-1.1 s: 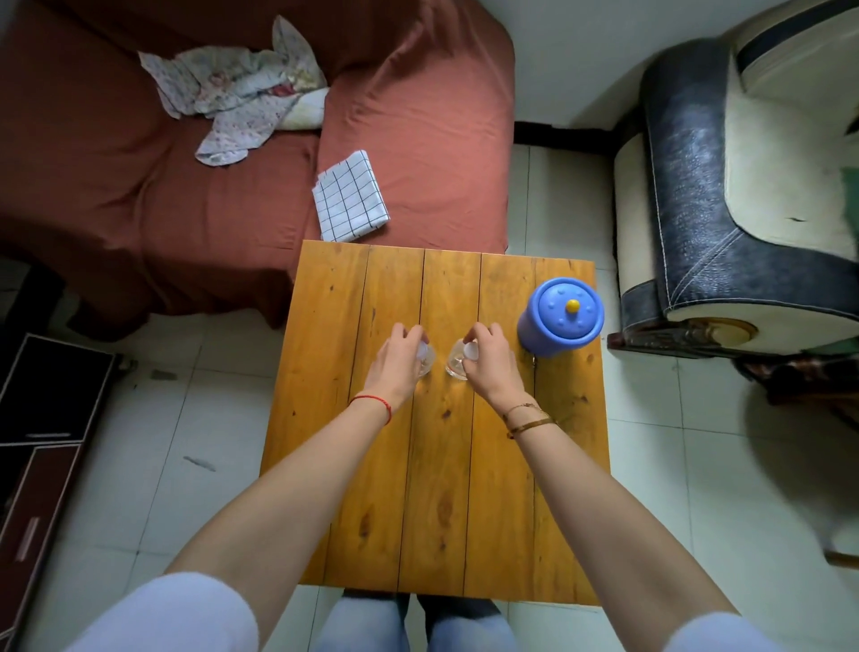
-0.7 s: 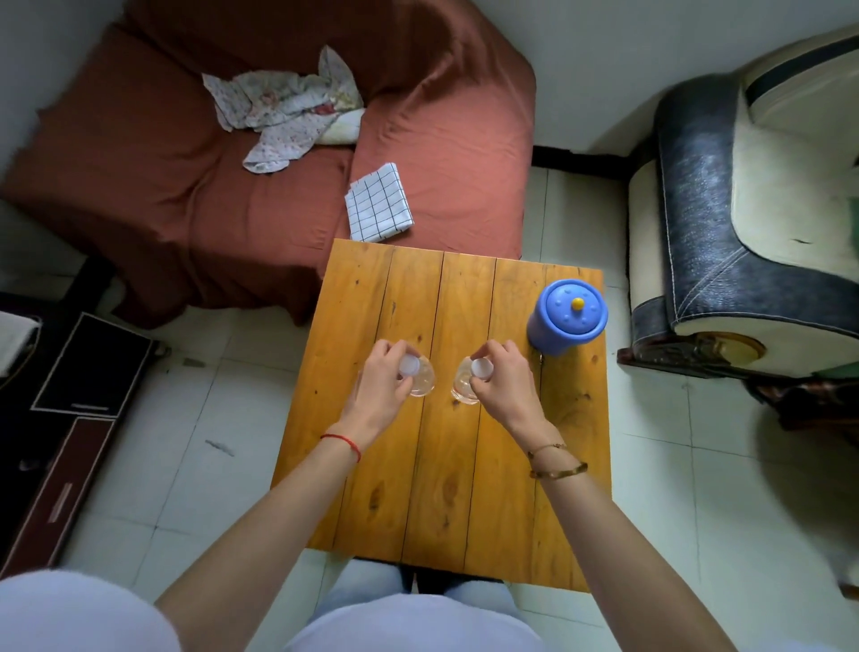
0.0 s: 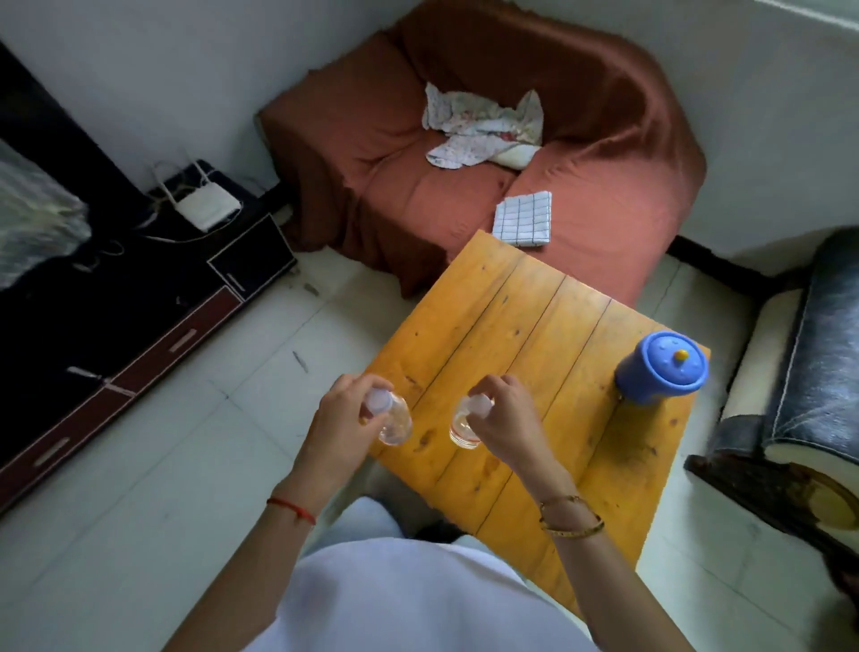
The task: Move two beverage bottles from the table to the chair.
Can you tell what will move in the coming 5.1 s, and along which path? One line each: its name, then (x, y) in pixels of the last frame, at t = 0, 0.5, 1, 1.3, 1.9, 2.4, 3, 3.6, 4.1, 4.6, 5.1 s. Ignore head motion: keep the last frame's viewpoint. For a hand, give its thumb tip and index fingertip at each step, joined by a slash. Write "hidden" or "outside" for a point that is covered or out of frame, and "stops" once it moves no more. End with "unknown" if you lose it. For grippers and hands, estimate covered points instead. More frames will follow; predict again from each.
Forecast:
clear plastic bottle with pale cap: (389, 415) (143, 560) outside outside outside outside outside outside outside outside outside
clear plastic bottle with white cap and red label: (468, 421) (260, 502) outside outside outside outside outside outside outside outside outside
left hand: (380, 414)/(391, 389) (132, 568)/(129, 540) outside outside outside outside outside outside outside outside outside
right hand: (474, 412)/(470, 390) (261, 497)/(251, 473) outside outside outside outside outside outside outside outside outside

